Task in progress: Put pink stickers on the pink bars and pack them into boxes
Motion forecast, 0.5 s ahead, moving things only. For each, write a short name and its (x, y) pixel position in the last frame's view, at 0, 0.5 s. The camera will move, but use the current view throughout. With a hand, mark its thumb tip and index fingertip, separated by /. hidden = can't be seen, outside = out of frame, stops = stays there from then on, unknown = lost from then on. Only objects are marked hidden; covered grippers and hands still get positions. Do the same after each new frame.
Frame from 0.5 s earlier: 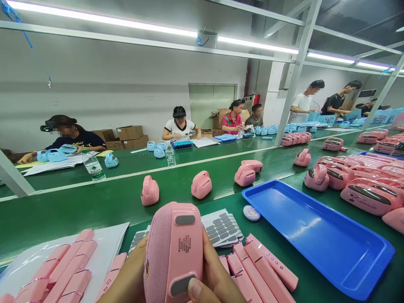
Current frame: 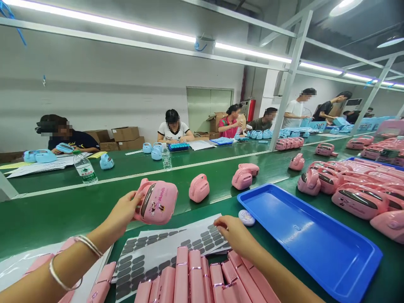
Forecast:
left hand: (147, 195)/(149, 199) (157, 216)/(147, 217)
right hand: (220, 227)/(212, 227) (208, 237)/(206, 240)

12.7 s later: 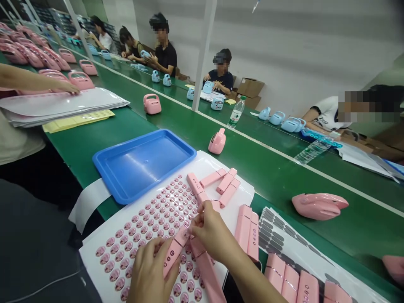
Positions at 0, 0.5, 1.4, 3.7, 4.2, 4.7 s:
pink bar microphone: (174, 252) (174, 252) (174, 253) (161, 251) stops
pink bar microphone: (207, 271) (207, 271) (207, 271) hidden (191, 275) (191, 270)
round pink sticker: (188, 231) (183, 234) (183, 234) (173, 223) stops
right hand: (192, 230)/(196, 217) (189, 230)/(192, 216) (190, 230)/(191, 218) (212, 234)/(220, 226) (202, 238)/(202, 229) (203, 237)/(204, 228)

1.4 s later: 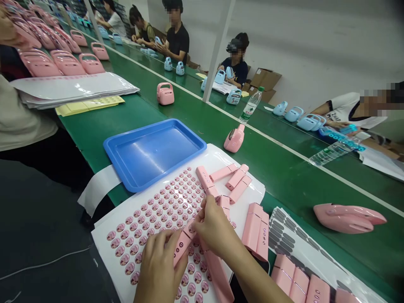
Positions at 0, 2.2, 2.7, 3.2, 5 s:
pink bar microphone: (182, 244) (169, 241) stops
pink bar microphone: (218, 274) hidden (201, 269) (201, 264) (194, 247)
round pink sticker: (192, 227) (182, 215) stops
right hand: (199, 224)/(201, 212) (223, 230)/(232, 223) (212, 233)/(213, 225) (212, 232)/(214, 223) (226, 205)/(221, 190)

